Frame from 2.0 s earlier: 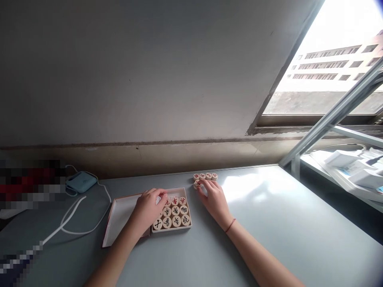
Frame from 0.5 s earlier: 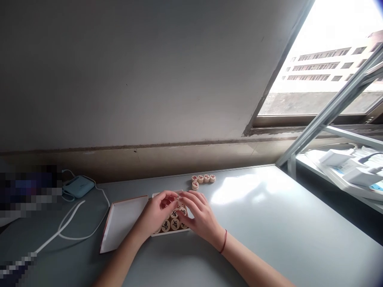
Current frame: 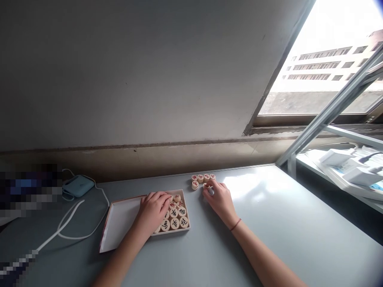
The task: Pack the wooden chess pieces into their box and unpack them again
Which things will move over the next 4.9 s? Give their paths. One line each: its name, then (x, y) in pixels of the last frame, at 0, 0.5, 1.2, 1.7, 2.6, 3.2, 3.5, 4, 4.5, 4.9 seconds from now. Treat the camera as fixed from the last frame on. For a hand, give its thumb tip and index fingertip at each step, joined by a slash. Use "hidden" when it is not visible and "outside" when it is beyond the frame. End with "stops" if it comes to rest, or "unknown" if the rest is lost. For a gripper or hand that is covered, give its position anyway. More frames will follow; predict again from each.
wooden chess piece with red character: hidden hidden hidden hidden (178, 200) (204, 183) stops
wooden chess piece with red character: hidden hidden hidden hidden hidden hidden hidden (180, 201) (211, 186) (211, 187)
left hand: (166, 199)/(171, 198) (170, 201)/(171, 205) (181, 205)/(179, 201) (162, 200)/(163, 206) (176, 200)/(174, 204) (175, 203)/(173, 200) (172, 204)/(172, 203) (179, 201)/(178, 202) (169, 199)/(170, 201) (169, 200)/(171, 203)
right hand: (208, 187)/(206, 187) (203, 187)/(199, 185) (184, 208)/(179, 203) (185, 205)/(181, 202) (180, 211)/(175, 205) (206, 185)/(205, 182) (201, 188)/(199, 183) (182, 210)/(175, 205) (213, 188)/(214, 187) (214, 190)/(209, 181)

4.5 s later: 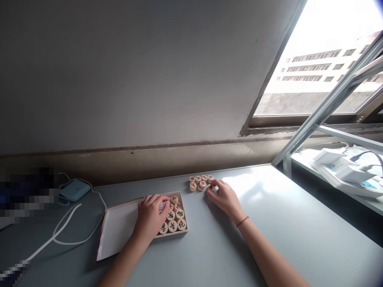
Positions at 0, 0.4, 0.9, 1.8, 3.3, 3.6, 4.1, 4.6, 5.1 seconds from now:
wooden chess piece with red character: hidden hidden hidden hidden hidden (181, 195) (216, 183) (213, 186) (214, 185)
left hand: (166, 201)/(168, 203) (166, 203)/(168, 205) (167, 204)/(169, 204) (175, 201)/(177, 203) (177, 198)/(174, 203) (178, 196)/(178, 198) (171, 200)/(173, 206) (174, 202)/(176, 209) (185, 200)/(185, 203)
right hand: (211, 189)/(211, 188) (211, 191)/(207, 183) (209, 190)/(207, 186) (194, 197)/(191, 195) (191, 203)/(187, 199) (188, 202)/(184, 195) (219, 185)/(214, 183) (215, 188)/(211, 187) (187, 208)/(182, 202)

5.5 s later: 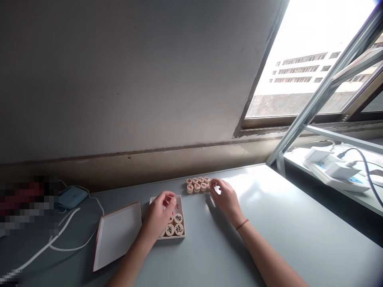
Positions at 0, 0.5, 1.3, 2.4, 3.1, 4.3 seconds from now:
wooden chess piece with black character: hidden hidden hidden (161, 237) (191, 200) hidden
left hand: (174, 198)/(175, 198) (169, 201)/(171, 203) (148, 217)/(152, 214) (163, 237)/(161, 238) (154, 228)/(155, 220) (148, 220)/(152, 216)
right hand: (212, 185)/(210, 184) (212, 188)/(211, 182) (181, 206)/(178, 207) (168, 250)/(159, 251) (192, 202)/(191, 204) (191, 206)/(188, 201)

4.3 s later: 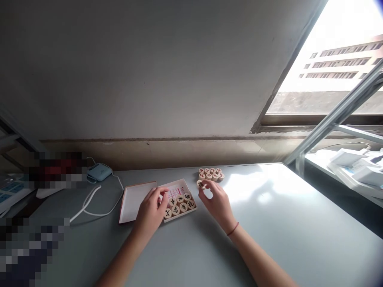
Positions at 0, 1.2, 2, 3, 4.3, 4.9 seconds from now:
wooden chess piece with black character: hidden (175, 199) (208, 188) hidden hidden hidden
left hand: (165, 195)/(168, 193) (173, 200)/(174, 200) (158, 192)/(161, 186) (172, 197)/(174, 195) (180, 200)/(181, 196) (185, 198)/(185, 193)
right hand: (203, 190)/(201, 186) (191, 200)/(188, 192) (211, 190)/(210, 188) (204, 193)/(200, 188) (205, 190)/(203, 184) (190, 204)/(185, 196)

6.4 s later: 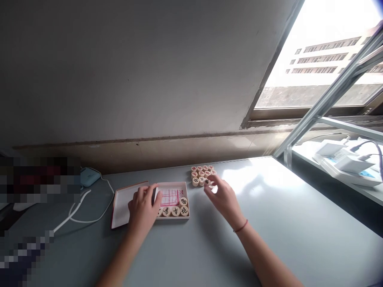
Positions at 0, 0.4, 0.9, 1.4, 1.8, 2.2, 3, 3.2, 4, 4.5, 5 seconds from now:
wooden chess piece with black character: (183, 201) (183, 201) (183, 201) (185, 201) (181, 193) (188, 193) (215, 182) hidden hidden hidden hidden
wooden chess piece with black character: hidden hidden hidden hidden hidden hidden (186, 198) (208, 181) (216, 180) stops
left hand: (158, 193)/(157, 188) (153, 196)/(157, 189) (153, 197)/(157, 192) (185, 201)/(183, 204) (179, 194)/(179, 194) (183, 194)/(183, 195) (188, 203)/(189, 196) (176, 196)/(174, 185) (152, 194)/(156, 189) (164, 207)/(163, 210) (169, 208)/(167, 211)
right hand: (206, 186)/(205, 181) (214, 187)/(210, 183) (201, 186)/(199, 183) (192, 193)/(188, 192) (189, 195)/(181, 191) (188, 198)/(184, 189) (185, 201)/(185, 200) (206, 183)/(205, 183) (217, 182)/(216, 179) (183, 198)/(182, 200) (181, 212)/(176, 199)

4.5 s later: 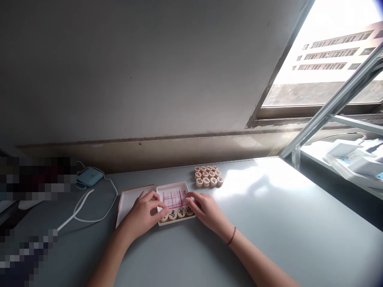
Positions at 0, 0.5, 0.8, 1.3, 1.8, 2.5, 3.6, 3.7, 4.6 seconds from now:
wooden chess piece with black character: (164, 217) (169, 212) (179, 212) (201, 194) (201, 192) (200, 192) hidden hidden hidden
wooden chess piece with black character: hidden hidden hidden (164, 216) (164, 217) (205, 190) (201, 190) stops
wooden chess piece with black character: (173, 214) (173, 214) (173, 214) (173, 214) (173, 214) (173, 214) (172, 196) (179, 202) (209, 192)
left hand: (168, 208)/(167, 211) (173, 209)/(171, 212) (181, 212)/(182, 215) (166, 226)/(167, 216) (164, 220)/(162, 222) (165, 202)/(171, 200) (172, 199)/(175, 197) (180, 205)/(182, 202) (174, 210)/(176, 206)
right hand: (187, 199)/(186, 201) (185, 214)/(180, 200) (189, 215)/(180, 214) (206, 197)/(203, 200) (205, 197)/(201, 197) (205, 192)/(203, 190) (198, 197)/(195, 189) (190, 207)/(186, 198) (210, 194)/(207, 194)

